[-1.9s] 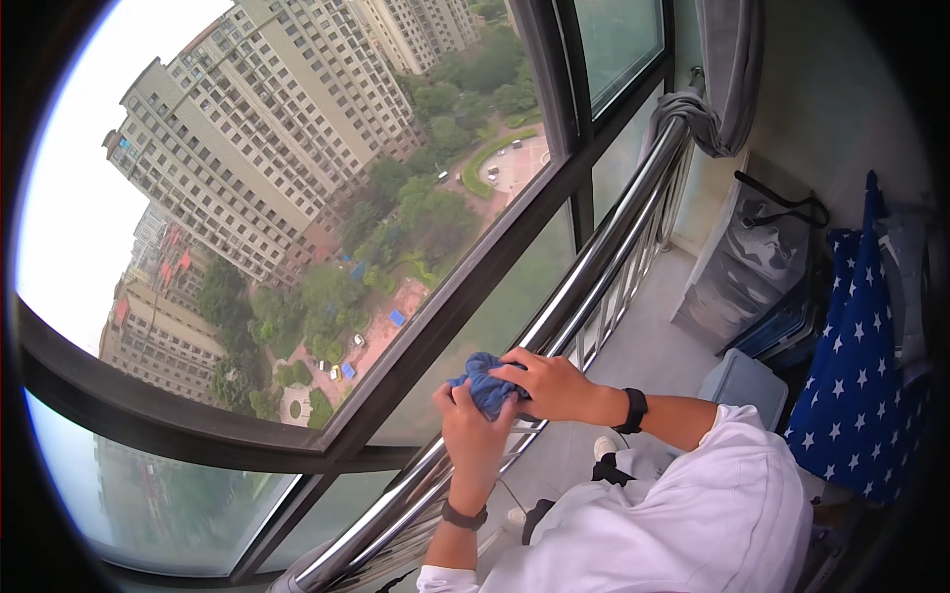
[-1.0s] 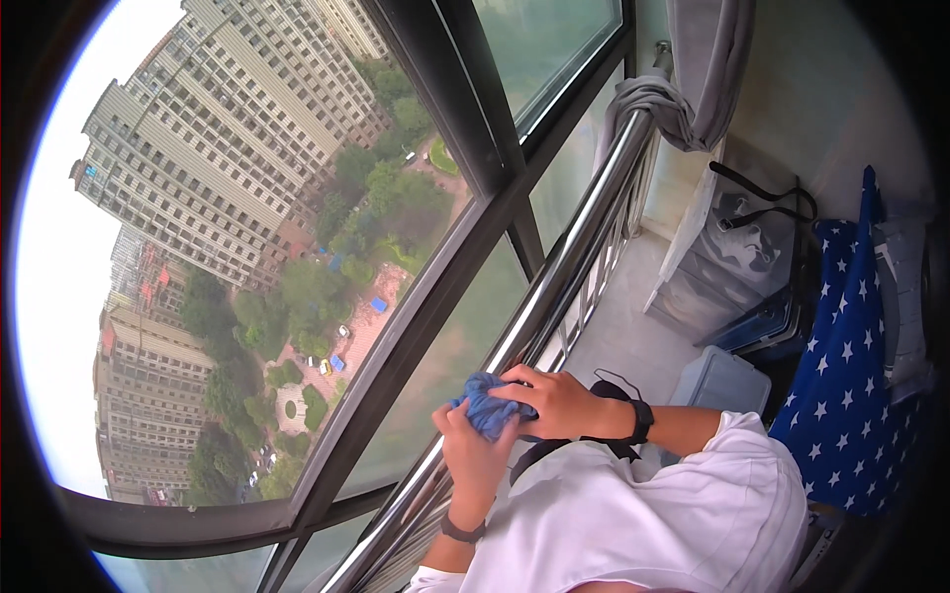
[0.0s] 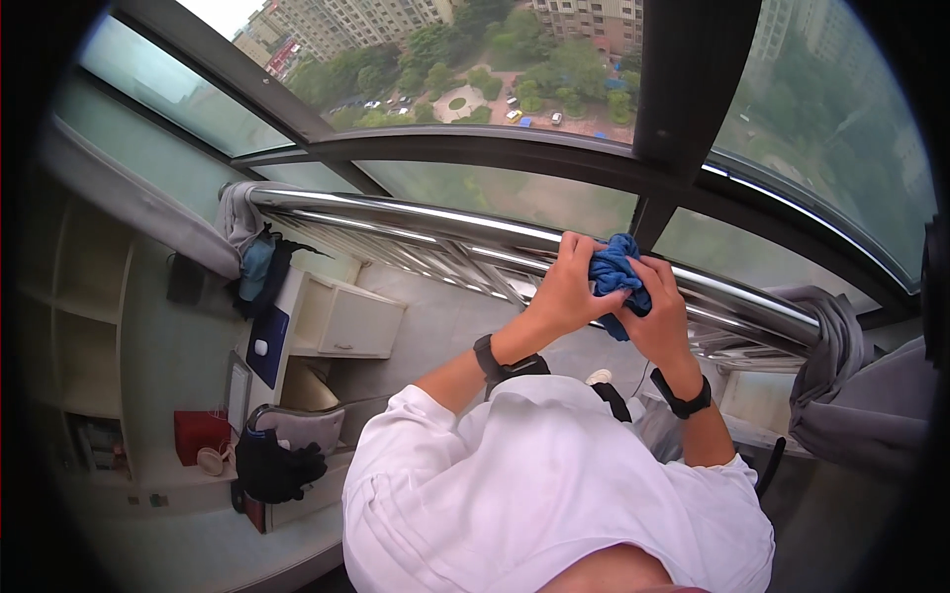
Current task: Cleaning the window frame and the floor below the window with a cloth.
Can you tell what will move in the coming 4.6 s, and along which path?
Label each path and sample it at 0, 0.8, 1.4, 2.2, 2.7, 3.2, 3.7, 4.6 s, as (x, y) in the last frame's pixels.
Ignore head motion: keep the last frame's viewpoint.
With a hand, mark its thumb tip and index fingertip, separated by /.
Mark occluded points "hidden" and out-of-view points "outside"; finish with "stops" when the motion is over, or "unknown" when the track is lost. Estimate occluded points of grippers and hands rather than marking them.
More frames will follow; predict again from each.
blue cloth: (617, 276) (845, 134) (800, 157) (814, 153) hidden (908, 185) hidden (694, 285)
left hand: (625, 294)/(604, 245) (823, 132)/(867, 91) (776, 172)/(795, 134) (789, 158)/(808, 121) unknown
right hand: (620, 300)/(633, 257) (825, 136)/(868, 114) (792, 178)/(816, 153) (806, 178)/(834, 146) unknown

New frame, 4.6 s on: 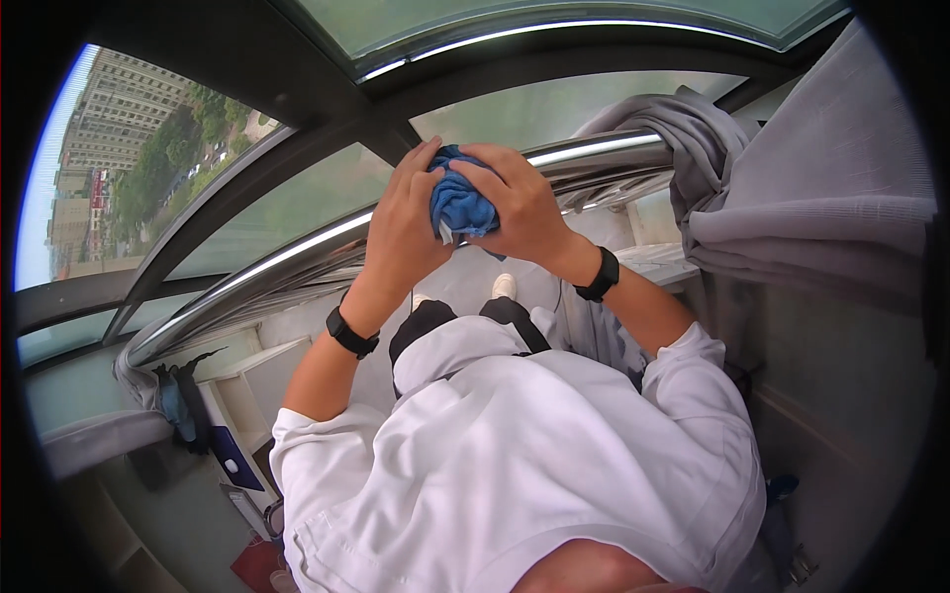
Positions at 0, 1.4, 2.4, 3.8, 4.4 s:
blue cloth: (462, 196) (341, 332) (293, 393) (347, 343) (332, 361)
left hand: (455, 218)/(452, 160) (324, 338)/(307, 313) (299, 397)/(302, 384) (356, 346)/(344, 345) (334, 369)/(329, 369)
right hand: (474, 221)/(464, 161) (347, 332)/(350, 313) (285, 399)/(283, 392) (346, 338)/(341, 339) (330, 358)/(326, 360)

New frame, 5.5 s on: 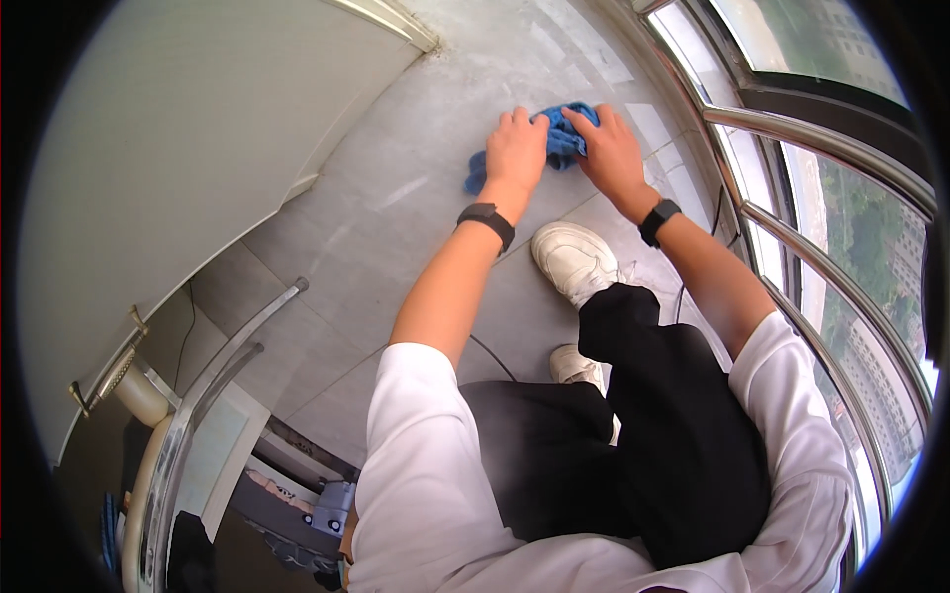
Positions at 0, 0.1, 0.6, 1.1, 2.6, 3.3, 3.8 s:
blue cloth: (558, 136) (581, 182) (562, 91) (618, 218) (581, 65) (590, 75) (524, 49)
left hand: (532, 136)/(537, 128) (554, 180)/(560, 172) (529, 85)/(534, 78) (604, 208)/(607, 202) (555, 56)/(560, 47) (556, 71)/(563, 63) (492, 58)/(492, 36)
right hand: (585, 147)/(567, 114) (605, 191)/(585, 157) (582, 84)/(563, 63) (642, 229)/(633, 193) (594, 63)/(587, 37) (607, 70)/(593, 45) (543, 28)/(527, 13)

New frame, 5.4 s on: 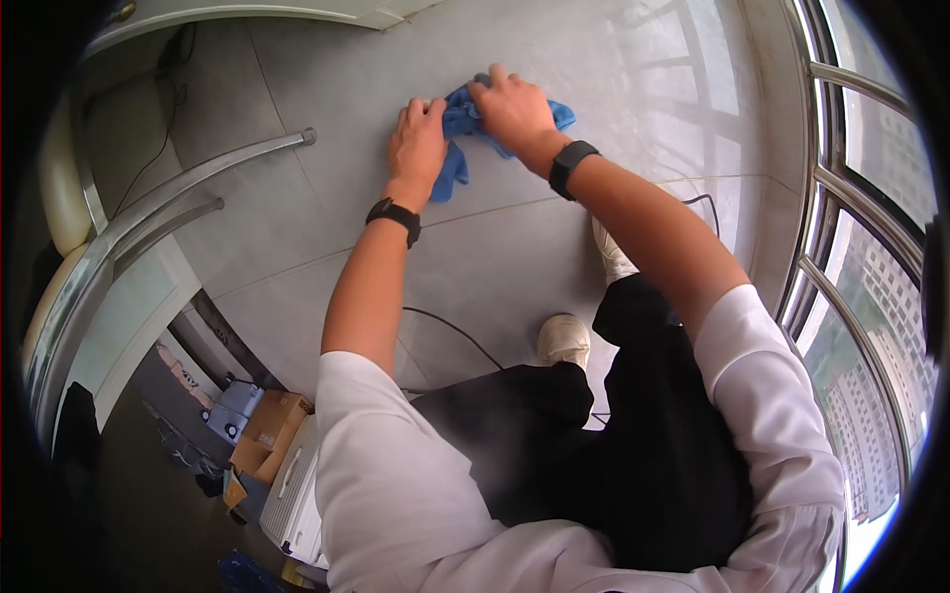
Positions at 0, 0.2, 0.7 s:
blue cloth: (465, 122) (457, 209) (478, 105)
left hand: (441, 137)/(444, 102) (438, 225)/(441, 206) (446, 119)/(450, 91)
right hand: (487, 103)/(485, 94) (476, 199)/(464, 186) (500, 98)/(479, 73)

